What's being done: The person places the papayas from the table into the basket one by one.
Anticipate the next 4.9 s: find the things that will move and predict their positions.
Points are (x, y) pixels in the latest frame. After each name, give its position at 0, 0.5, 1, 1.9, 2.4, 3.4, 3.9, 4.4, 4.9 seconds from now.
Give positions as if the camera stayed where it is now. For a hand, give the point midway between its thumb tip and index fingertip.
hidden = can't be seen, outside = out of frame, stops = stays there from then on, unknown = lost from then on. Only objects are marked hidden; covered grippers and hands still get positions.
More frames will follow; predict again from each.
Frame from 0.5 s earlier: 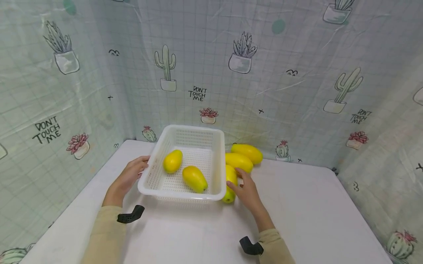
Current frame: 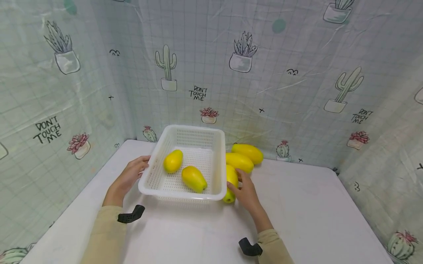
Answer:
large yellow papaya: (231, 183) (231, 182) (231, 182) (232, 183) (233, 181) (235, 178) (236, 177) (237, 176) (238, 174)
right hand: (231, 176) (231, 177) (231, 177) (232, 177) (234, 175) (237, 172) (239, 171) stops

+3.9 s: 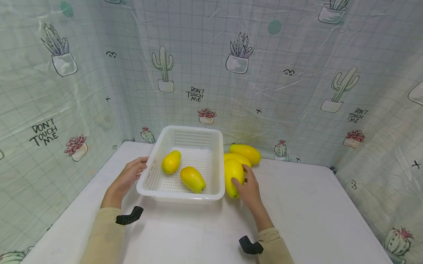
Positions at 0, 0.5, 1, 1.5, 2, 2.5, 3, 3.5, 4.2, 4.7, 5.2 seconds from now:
large yellow papaya: (233, 177) (234, 177) (235, 175) (235, 173) (235, 171) (237, 171) (236, 170) (231, 172) (225, 171) (210, 176) (202, 175)
right hand: (236, 171) (238, 170) (239, 169) (239, 168) (240, 167) (241, 165) (238, 165) (232, 167) (228, 169) (227, 168) (232, 168)

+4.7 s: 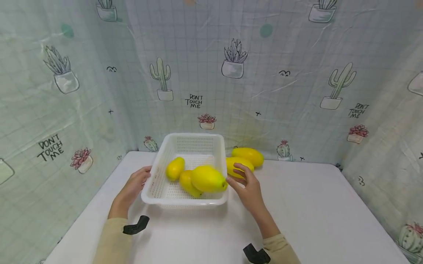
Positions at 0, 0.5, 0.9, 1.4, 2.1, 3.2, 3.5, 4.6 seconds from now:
large yellow papaya: (209, 180) (200, 178) stops
right hand: (228, 172) (234, 171) (238, 171) (241, 172) (246, 171) (251, 172) (249, 169) (245, 169)

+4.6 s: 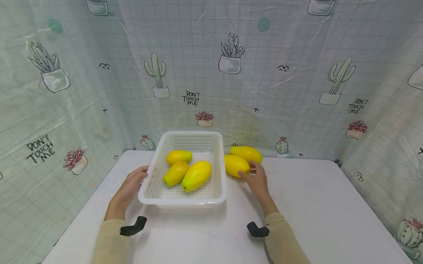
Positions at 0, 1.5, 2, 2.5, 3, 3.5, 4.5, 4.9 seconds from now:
large yellow papaya: (237, 166) (236, 168) (236, 166) (238, 164) (238, 160) (238, 158) (235, 155) (233, 153)
right hand: (243, 167) (240, 169) (241, 168) (243, 165) (244, 162) (244, 159) (240, 156) (238, 154)

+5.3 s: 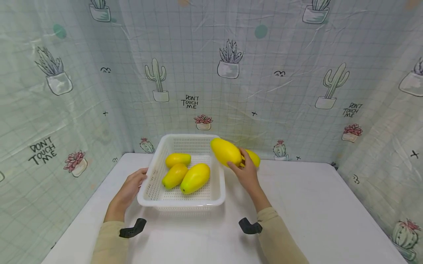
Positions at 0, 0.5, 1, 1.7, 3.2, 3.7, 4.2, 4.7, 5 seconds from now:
large yellow papaya: (227, 153) (223, 153) (220, 153) (204, 167) stops
right hand: (232, 154) (229, 153) (226, 152) (226, 152) (247, 158) (251, 159) stops

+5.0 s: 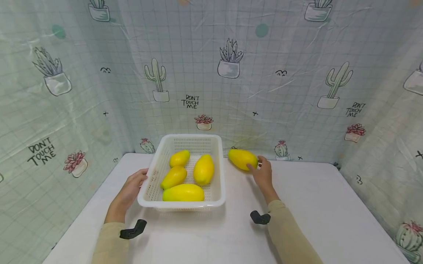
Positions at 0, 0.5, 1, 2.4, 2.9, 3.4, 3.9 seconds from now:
large yellow papaya: (243, 160) (240, 161) (240, 162) (239, 158) (238, 154) (236, 151) (234, 150)
right hand: (252, 161) (246, 163) (245, 165) (245, 162) (244, 158) (242, 155) (240, 154)

